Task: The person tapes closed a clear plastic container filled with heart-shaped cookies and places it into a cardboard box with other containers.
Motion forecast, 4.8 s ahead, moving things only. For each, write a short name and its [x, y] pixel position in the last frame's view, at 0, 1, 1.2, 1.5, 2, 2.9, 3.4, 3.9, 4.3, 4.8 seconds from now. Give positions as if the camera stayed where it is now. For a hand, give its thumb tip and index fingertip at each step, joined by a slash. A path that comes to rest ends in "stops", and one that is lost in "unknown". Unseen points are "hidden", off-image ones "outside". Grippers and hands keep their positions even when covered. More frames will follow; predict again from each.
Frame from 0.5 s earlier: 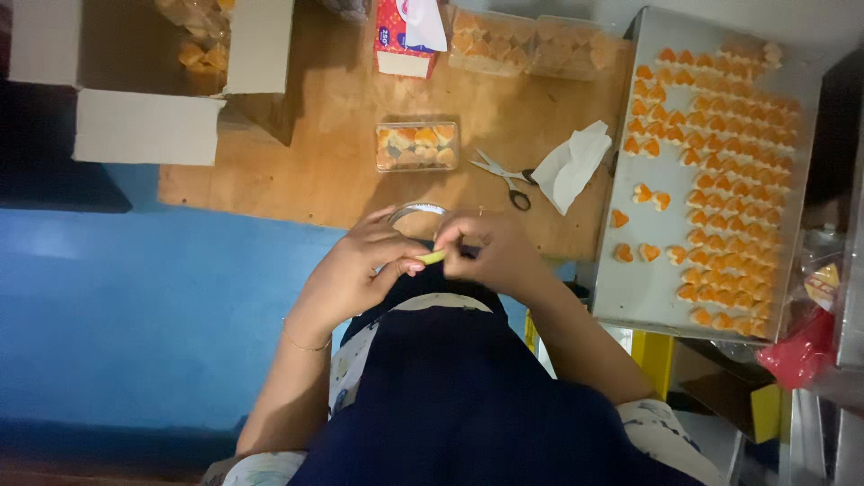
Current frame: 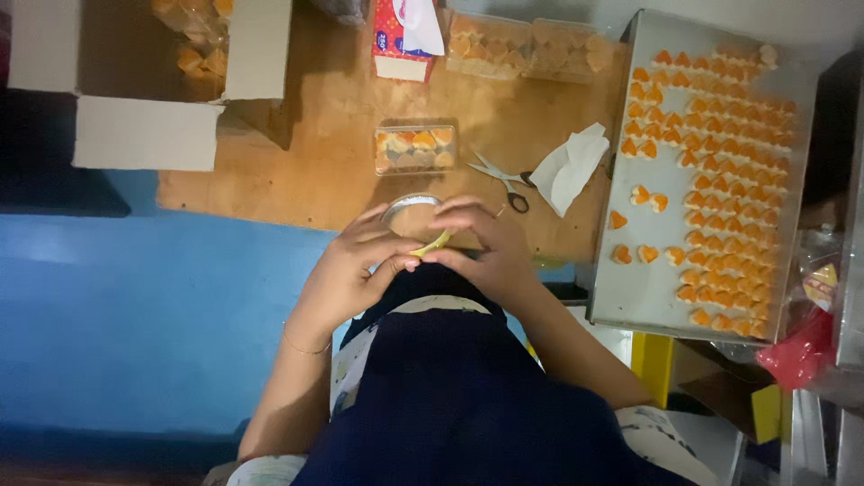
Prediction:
yellowish roll of clear tape: [416, 227] [417, 247] [420, 250] [418, 257] [417, 319] [413, 281] [399, 276] [400, 274] [401, 273] [400, 265]
black-handled scissors: [506, 180] [506, 180] [506, 180] [506, 180] [506, 180] [506, 180] [507, 183] [510, 175] [516, 177] [548, 148]
white tissue sheet: [570, 167] [570, 167] [570, 167] [570, 167] [570, 167] [570, 167] [570, 167] [568, 166] [572, 163] [540, 176]
left hand: [419, 265]/[431, 255] [423, 283]/[427, 263] [429, 277]/[426, 272] [421, 281]/[415, 284] [425, 326]/[404, 316] [415, 284]/[435, 252] [405, 271]/[415, 226] [407, 268]/[416, 217] [407, 266]/[415, 215] [406, 256]/[410, 207]
right hand: [426, 261]/[431, 228] [441, 240]/[453, 236] [438, 242]/[444, 245] [461, 208]/[456, 220] [450, 217]/[453, 226] [529, 171]/[517, 176] [504, 206]/[526, 187] [516, 202]/[523, 186] [514, 184]/[524, 190] [540, 164]/[544, 154]

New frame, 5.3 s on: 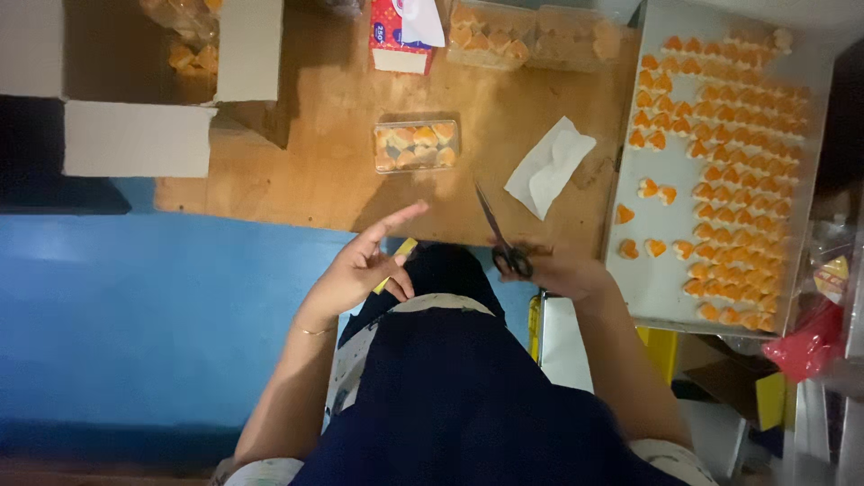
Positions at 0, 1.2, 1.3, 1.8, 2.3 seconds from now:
yellowish roll of clear tape: [396, 266] [411, 272] [411, 272] [412, 275] [405, 269]
black-handled scissors: [499, 240] [478, 249] [478, 250] [471, 251] [529, 181]
left hand: [405, 261]/[415, 207] [423, 273]/[443, 219] [422, 270]/[444, 217] [422, 272]/[443, 219] [414, 263]/[431, 208]
right hand: [519, 269]/[506, 253] [489, 293]/[468, 259] [489, 292]/[467, 257] [485, 296]/[460, 259] [508, 214]/[526, 184]

